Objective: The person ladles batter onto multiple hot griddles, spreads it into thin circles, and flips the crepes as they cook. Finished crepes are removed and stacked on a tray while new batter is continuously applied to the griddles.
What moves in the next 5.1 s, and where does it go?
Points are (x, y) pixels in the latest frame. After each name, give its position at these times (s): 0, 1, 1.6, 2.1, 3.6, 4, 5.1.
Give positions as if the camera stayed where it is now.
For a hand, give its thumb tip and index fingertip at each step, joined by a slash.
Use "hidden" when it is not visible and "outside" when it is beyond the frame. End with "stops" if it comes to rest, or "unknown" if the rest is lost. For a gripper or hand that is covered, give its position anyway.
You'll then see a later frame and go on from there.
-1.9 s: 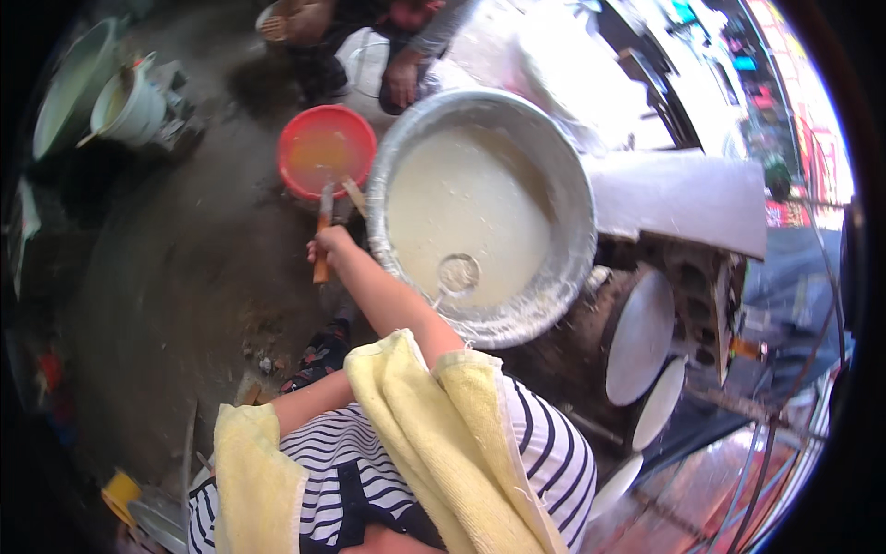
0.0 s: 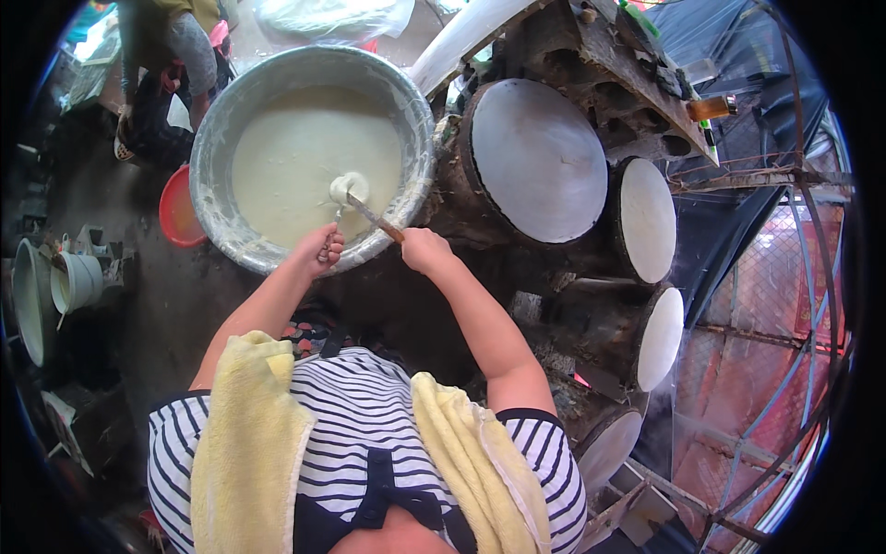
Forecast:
long-handled metal ladle: (339, 212) (424, 254) (655, 466) (616, 486) (634, 470) (647, 465) (665, 441)
long flat wooden batter spreader: (377, 220) (548, 242) (556, 472) (554, 472) (572, 475) (585, 471) (579, 473)
left hand: (335, 224)/(335, 234) (348, 279)/(359, 284) (652, 439)/(639, 444) (603, 469)/(599, 463) (612, 448)/(620, 448) (623, 447)/(622, 444) (647, 427)/(640, 429)
right hand: (408, 244)/(408, 245) (514, 324)/(522, 315) (538, 464)/(541, 461) (547, 458)/(548, 458) (565, 456)/(564, 462) stops

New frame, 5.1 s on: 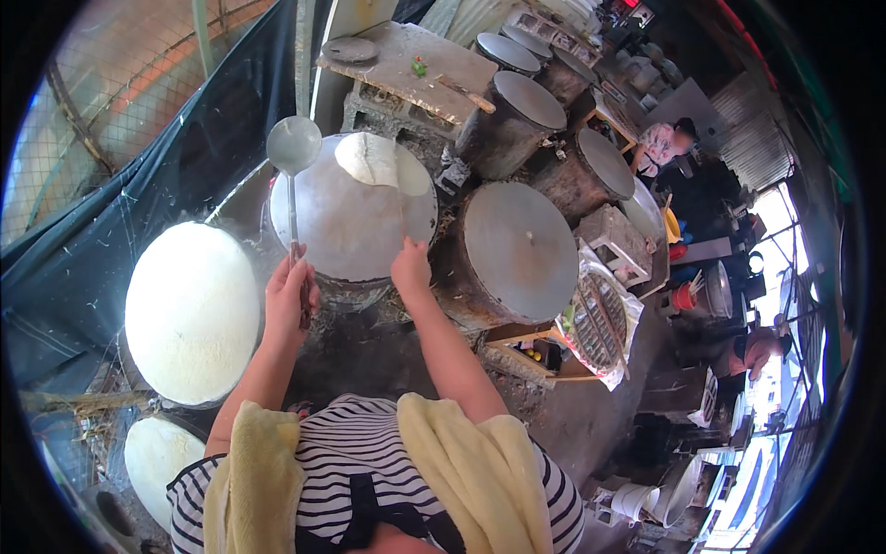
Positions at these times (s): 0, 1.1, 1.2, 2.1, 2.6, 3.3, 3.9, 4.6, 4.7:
long-handled metal ladle: (292, 211) (276, 233) (274, 232) (260, 248) (255, 255) (254, 283) (233, 294) (272, 284) (274, 285)
long flat wooden batter spreader: (403, 212) (370, 187) (349, 192) (343, 206) (335, 209) (363, 229) (325, 304) (324, 301) (309, 305)
left hand: (303, 262)/(306, 250) (293, 284)/(299, 273) (291, 281)/(298, 269) (279, 301)/(287, 286) (278, 314)/(285, 298) (276, 339)/(283, 323) (244, 351)/(255, 335) (275, 339)/(286, 325) (279, 341)/(289, 327)
right hand: (401, 254)/(405, 241) (386, 209)/(380, 199) (380, 223)/(373, 213) (404, 222)/(389, 214) (399, 207)/(382, 203) (427, 231)/(418, 218) (321, 325)/(309, 339) (327, 323)/(318, 340) (315, 320)/(310, 339)

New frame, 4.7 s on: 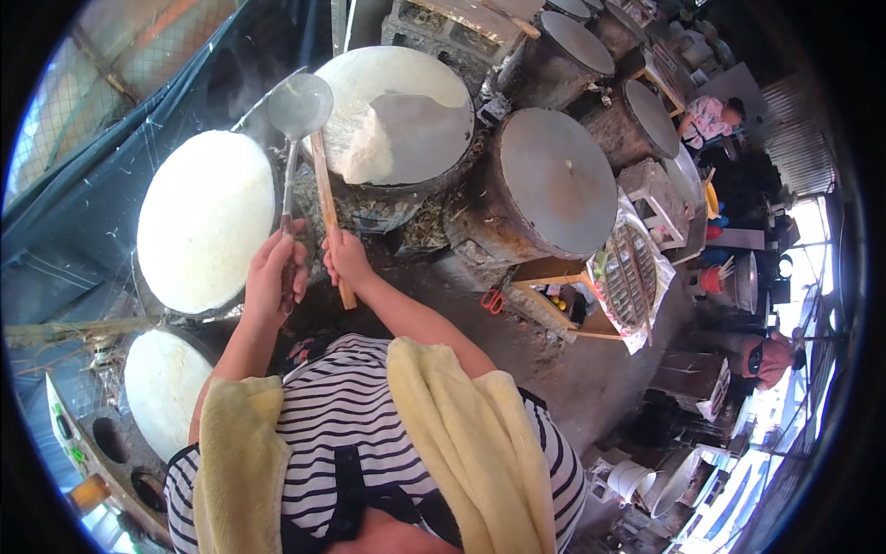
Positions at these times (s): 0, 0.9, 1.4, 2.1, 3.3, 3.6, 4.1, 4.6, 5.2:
long-handled metal ladle: (289, 177) (363, 181) (372, 175) (337, 154) (342, 147) (344, 153) (337, 151) (319, 148) (338, 126)
long flat wooden batter spreader: (328, 211) (421, 192) (431, 186) (445, 136) (443, 116) (433, 116) (419, 121) (408, 122) (369, 189)
left hand: (287, 236)/(301, 224) (363, 238)/(371, 227) (373, 232)/(379, 222) (335, 209)/(345, 201) (333, 202)/(345, 196) (335, 205)/(348, 200) (333, 198)/(345, 193) (326, 203)/(330, 196) (339, 180)/(331, 177)
right hand: (333, 226)/(326, 247) (428, 210)/(421, 233) (444, 202)/(441, 228) (461, 183)/(464, 181) (453, 171)/(462, 149) (442, 170)/(447, 145) (435, 180)/(437, 151) (444, 176)/(431, 144) (362, 223)/(366, 204)

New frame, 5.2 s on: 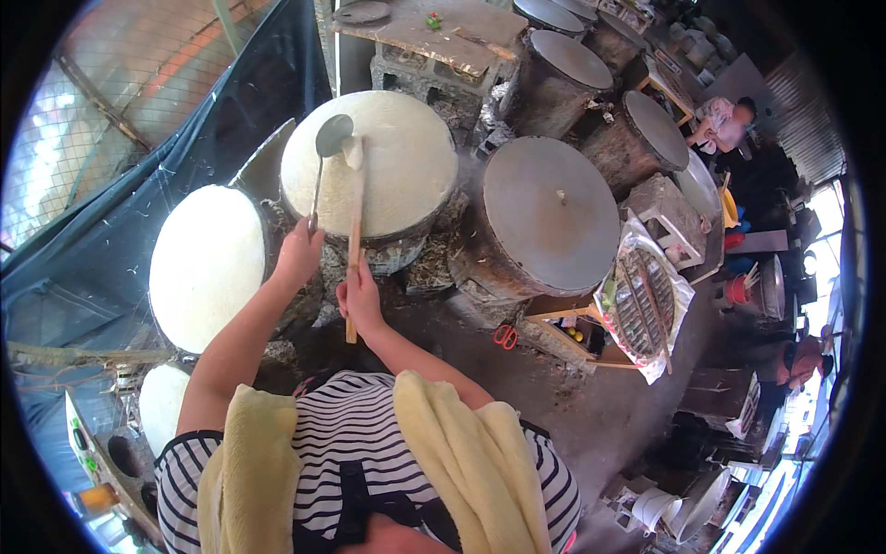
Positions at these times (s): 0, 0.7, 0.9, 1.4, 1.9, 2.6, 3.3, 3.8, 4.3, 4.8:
long-handled metal ladle: (318, 180) (298, 187) (294, 228) (305, 467) outside outside outside (455, 536) outside outside
long flat wooden batter spreader: (354, 238) (428, 166) (384, 191) (328, 308) (343, 526) outside outside (434, 551) outside outside
left hand: (322, 233)/(317, 228) (288, 236)/(312, 220) (304, 276)/(322, 258) (345, 484)/(342, 464) outside outside (511, 545)/(515, 539) (458, 523)/(463, 518) outside outside
right hand: (348, 272)/(353, 253) (443, 212)/(439, 191) (429, 226)/(419, 205) (365, 324)/(368, 324) (356, 484)/(338, 501) (344, 540)/(339, 543) (425, 550)/(423, 546) (425, 543)/(422, 538) outside outside

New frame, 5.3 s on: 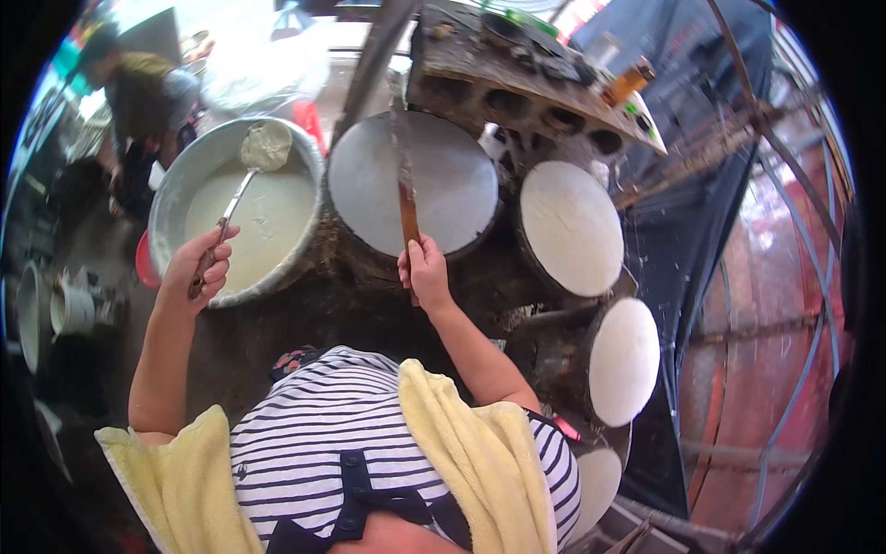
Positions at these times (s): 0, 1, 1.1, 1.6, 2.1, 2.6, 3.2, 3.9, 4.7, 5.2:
long-handled metal ladle: (237, 198) (451, 179) (451, 178) (422, 151) (392, 130) (309, 139) (271, 167) (254, 187) (247, 225) (250, 230)
long flat wooden batter spreader: (406, 191) (469, 238) (468, 234) (472, 213) (456, 196) (469, 197) (447, 183) (451, 183) (414, 167) (410, 183)
left hand: (217, 229)/(234, 232) (413, 214)/(422, 189) (411, 213)/(421, 188) (390, 200)/(395, 173) (374, 192)/(367, 169) (311, 208)/(310, 195) (278, 221)/(278, 215) (265, 238)/(265, 234) (271, 269)/(268, 266) (277, 275)/(273, 272)
right hand: (412, 243)/(406, 242) (447, 284)/(453, 273) (446, 282)/(453, 270) (446, 269)/(454, 256) (442, 244)/(448, 236) (456, 236)/(460, 226) (445, 219)/(447, 215) (449, 215)/(450, 209) (447, 206)/(441, 196) (459, 219)/(449, 209)

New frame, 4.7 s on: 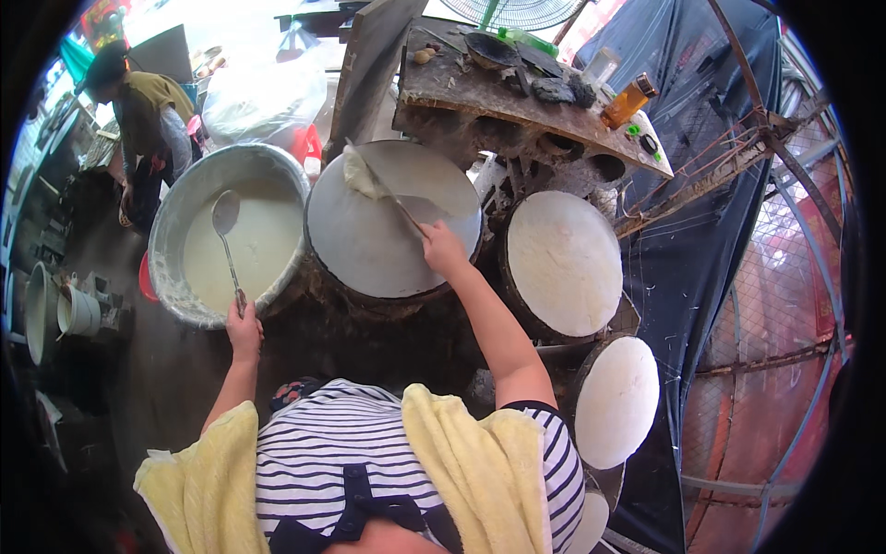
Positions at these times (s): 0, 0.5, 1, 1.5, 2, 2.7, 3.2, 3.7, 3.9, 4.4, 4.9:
long-handled metal ladle: (230, 258) (232, 263) (217, 287) (207, 308) (217, 275) (204, 289) (215, 287) (227, 292) (233, 298) (237, 307) (242, 316)
long flat wooden batter spreader: (393, 199) (388, 216) (384, 219) (392, 228) (323, 257) (339, 293) (361, 301) (388, 308) (395, 311) (417, 303) (419, 302)
left hand: (252, 301)/(251, 297) (257, 308)/(255, 304) (244, 325)/(241, 322) (236, 346)/(234, 343) (230, 320)/(231, 321) (212, 327)/(212, 332) (221, 322)/(222, 334) (234, 325)/(235, 339) (241, 328)/(242, 341) (248, 334)/(250, 348) (256, 345)/(258, 359)
right hand: (427, 240)/(422, 229) (439, 254)/(429, 243) (451, 244)/(437, 232) (469, 237)/(457, 226) (316, 291)/(314, 299) (327, 316)/(314, 324) (357, 324)/(343, 338) (386, 332)/(375, 350) (393, 336)/(379, 355) (422, 325)/(412, 348) (437, 323)/(437, 345)

